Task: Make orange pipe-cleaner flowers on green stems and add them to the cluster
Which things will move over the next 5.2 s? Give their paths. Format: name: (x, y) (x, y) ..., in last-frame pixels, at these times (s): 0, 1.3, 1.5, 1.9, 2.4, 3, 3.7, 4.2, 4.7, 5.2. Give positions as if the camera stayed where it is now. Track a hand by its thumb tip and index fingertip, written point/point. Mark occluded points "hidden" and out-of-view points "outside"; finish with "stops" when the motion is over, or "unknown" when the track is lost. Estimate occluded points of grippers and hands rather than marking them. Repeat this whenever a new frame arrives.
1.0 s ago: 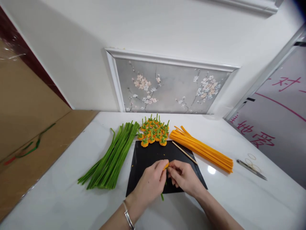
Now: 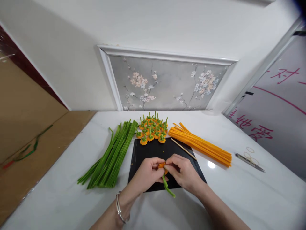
orange pipe-cleaner flower with green stem: (163, 169) (164, 164) (165, 164) (165, 165) (167, 166) (167, 167) (165, 168) (166, 162) (166, 166) (166, 166)
left hand: (167, 171)/(170, 167) (163, 158)/(164, 159) (163, 159)/(164, 160) (163, 160)/(165, 161) (166, 161)/(168, 163) (168, 161)/(169, 164) (168, 161)/(168, 163) (165, 160)/(167, 157) (167, 161)/(168, 161) (166, 160)/(167, 160)
right hand: (167, 165)/(167, 170) (168, 167)/(167, 167) (170, 164)/(170, 163) (168, 167)/(169, 164) (168, 163)/(171, 162) (168, 163)/(169, 165) (171, 166)/(167, 169) (172, 157)/(171, 166) (172, 164)/(165, 168) (169, 161)/(170, 165)

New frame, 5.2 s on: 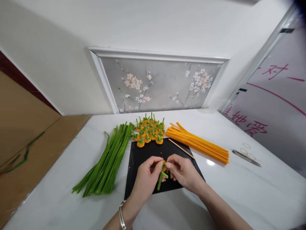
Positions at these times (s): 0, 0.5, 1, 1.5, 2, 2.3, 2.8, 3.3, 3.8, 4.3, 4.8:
left hand: (164, 162)/(165, 162) (164, 160)/(165, 163) (163, 160)/(161, 160) (162, 161)/(163, 157) (162, 163)/(165, 162) (162, 164)/(164, 162) (163, 164)/(163, 164) (168, 164)/(165, 165) (163, 167)/(171, 167) (164, 166)/(170, 168) (166, 167)/(168, 170)
right hand: (167, 163)/(168, 167) (168, 162)/(167, 166) (166, 173)/(168, 177) (169, 166)/(169, 172) (169, 167)/(166, 170) (171, 166)/(166, 169) (166, 162)/(167, 167) (167, 162)/(168, 168) (166, 162)/(171, 174) (168, 161)/(172, 174) (171, 168)/(167, 175)

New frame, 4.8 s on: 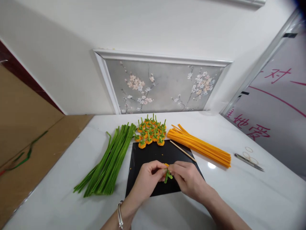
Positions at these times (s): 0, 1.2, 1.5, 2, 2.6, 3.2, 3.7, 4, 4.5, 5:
left hand: (168, 169)/(169, 171) (169, 164)/(168, 169) (167, 161)/(165, 165) (164, 163)/(166, 164) (166, 167)/(172, 167) (167, 167)/(174, 167) (165, 164)/(168, 164) (165, 161)/(166, 164) (166, 165)/(164, 168) (167, 164)/(165, 168)
right hand: (173, 170)/(169, 177) (174, 166)/(171, 172) (174, 161)/(171, 165) (165, 168)/(166, 169) (168, 173)/(168, 170) (167, 175)/(170, 166) (168, 170)/(168, 164) (171, 170)/(169, 162) (169, 171)/(168, 167) (168, 170)/(169, 168)

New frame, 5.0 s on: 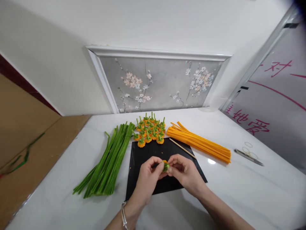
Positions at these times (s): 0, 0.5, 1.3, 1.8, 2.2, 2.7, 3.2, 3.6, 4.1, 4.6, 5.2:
orange pipe-cleaner flower with green stem: (165, 166) (165, 169) (168, 173) (165, 175) (166, 165) (166, 171) (164, 167) (166, 169) (167, 165) (166, 164) (167, 167)
left hand: (167, 163)/(164, 167) (168, 165)/(164, 169) (170, 168)/(167, 173) (168, 166)/(165, 171) (161, 164)/(166, 168) (165, 165)/(166, 169) (163, 160)/(162, 165) (166, 162)/(165, 167) (169, 168)/(167, 164) (162, 164)/(165, 164) (166, 164)/(167, 167)
right hand: (168, 169)/(168, 166) (169, 167)/(168, 167) (170, 167)/(169, 172) (174, 172)/(165, 173) (167, 165)/(169, 174) (172, 169)/(167, 173) (172, 164)/(168, 166) (170, 166)/(164, 171) (173, 164)/(171, 165) (170, 166)/(170, 170) (174, 168)/(170, 174)

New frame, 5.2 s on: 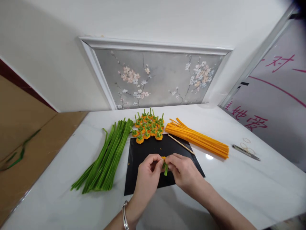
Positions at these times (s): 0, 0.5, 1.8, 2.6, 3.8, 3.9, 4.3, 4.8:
left hand: (164, 160)/(165, 163) (165, 161)/(167, 164) (164, 158)/(163, 161) (172, 169)/(172, 162) (168, 165)/(165, 166) (169, 168)/(168, 168) (172, 173)/(170, 163) (171, 167)/(170, 161)
right hand: (172, 164)/(168, 170) (170, 165)/(170, 167) (166, 163)/(167, 167) (174, 160)/(163, 164) (170, 169)/(161, 172) (170, 169)/(161, 175) (180, 157)/(176, 157) (172, 167)/(169, 167)

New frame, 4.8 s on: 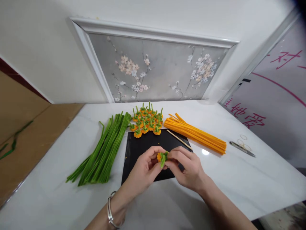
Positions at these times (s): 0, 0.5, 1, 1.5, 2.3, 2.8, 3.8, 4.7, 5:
orange pipe-cleaner flower with green stem: (162, 158) (163, 156) (163, 159) (163, 160) (161, 164) (162, 162) (163, 160) (163, 160) (160, 157)
left hand: (169, 162)/(168, 156) (166, 159)/(167, 154) (168, 160)/(168, 157) (165, 159)/(169, 152) (163, 155)/(164, 161) (167, 161)/(170, 155) (163, 162)/(167, 155) (162, 154)/(167, 148) (165, 162)/(166, 148)
right hand: (169, 161)/(166, 162) (171, 160)/(165, 159) (173, 159)/(164, 163) (174, 157)/(167, 157) (171, 164)/(164, 165) (174, 163)/(162, 168) (170, 159)/(163, 161) (170, 160)/(169, 163) (176, 155)/(169, 149)

